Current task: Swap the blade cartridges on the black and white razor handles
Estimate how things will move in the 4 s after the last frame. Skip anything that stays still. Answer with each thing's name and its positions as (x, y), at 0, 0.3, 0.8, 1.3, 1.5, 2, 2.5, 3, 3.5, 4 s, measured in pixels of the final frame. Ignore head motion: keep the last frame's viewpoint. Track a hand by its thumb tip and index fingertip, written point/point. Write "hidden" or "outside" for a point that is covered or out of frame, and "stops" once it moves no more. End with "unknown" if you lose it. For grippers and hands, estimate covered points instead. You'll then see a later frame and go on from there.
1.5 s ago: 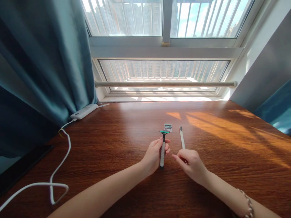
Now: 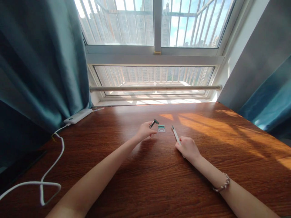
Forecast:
razor with black neck, grey grip and teal cartridge: (152, 125) (158, 124) (199, 123) (210, 124) (196, 122) (179, 138) (181, 138) (177, 137) (178, 137) (201, 129)
white razor handle: (177, 138) (187, 142) (236, 145) (236, 145) (221, 140) (212, 133) stops
clear case of teal blade cartridges: (161, 129) (162, 129) (204, 128) (215, 130) stops
left hand: (158, 133)/(157, 126) (162, 133)/(161, 126) (205, 133)/(200, 127) (218, 133)/(209, 126) (201, 122)/(198, 124) (183, 132)/(184, 135) (184, 131)/(182, 134) (177, 133)/(175, 134) (178, 133)/(178, 134) (180, 136)/(179, 137)
right hand: (179, 142)/(180, 145) (187, 143)/(188, 147) (236, 151)/(236, 152) (237, 152)/(236, 152) (223, 146)/(222, 148) (215, 137)/(216, 141) (195, 138)/(195, 139) (179, 144)/(178, 146) (181, 143)/(179, 142) (202, 132)/(205, 134)

